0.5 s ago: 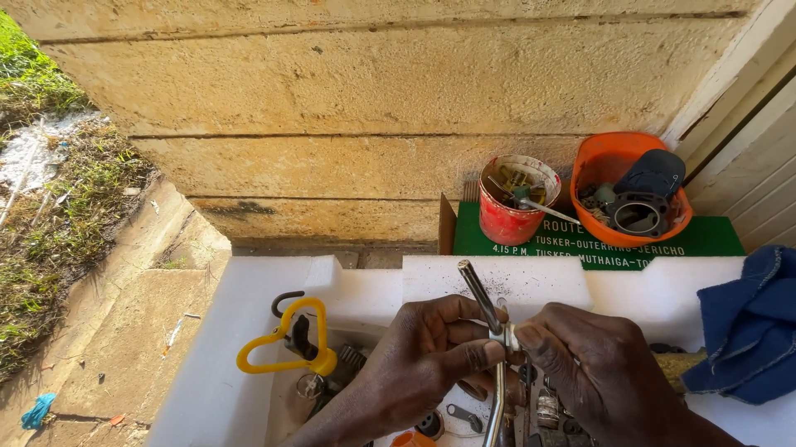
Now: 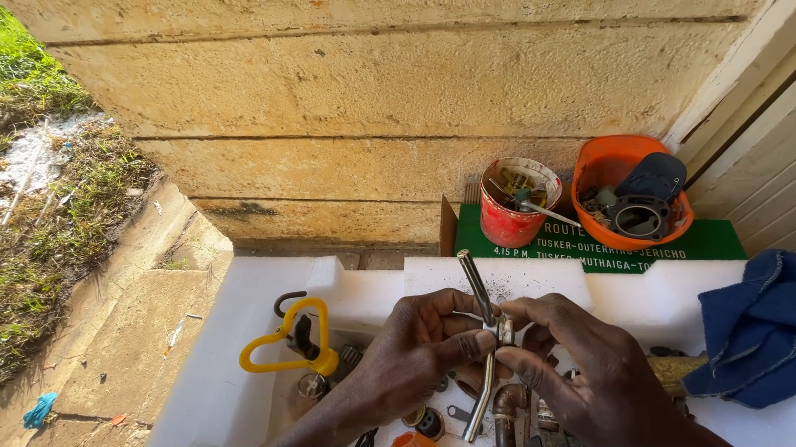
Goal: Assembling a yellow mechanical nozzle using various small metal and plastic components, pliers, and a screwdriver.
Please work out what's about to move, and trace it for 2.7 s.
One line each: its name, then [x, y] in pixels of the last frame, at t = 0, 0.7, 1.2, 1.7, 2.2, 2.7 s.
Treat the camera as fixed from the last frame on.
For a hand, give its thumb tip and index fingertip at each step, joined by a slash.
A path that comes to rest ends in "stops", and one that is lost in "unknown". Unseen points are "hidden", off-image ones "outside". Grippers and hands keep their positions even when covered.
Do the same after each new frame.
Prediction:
right hand: [508, 351]/[501, 309] [509, 347]/[504, 307] [519, 336]/[508, 327] [507, 355]/[503, 304] [509, 346]/[504, 323] [539, 332]/[531, 281]

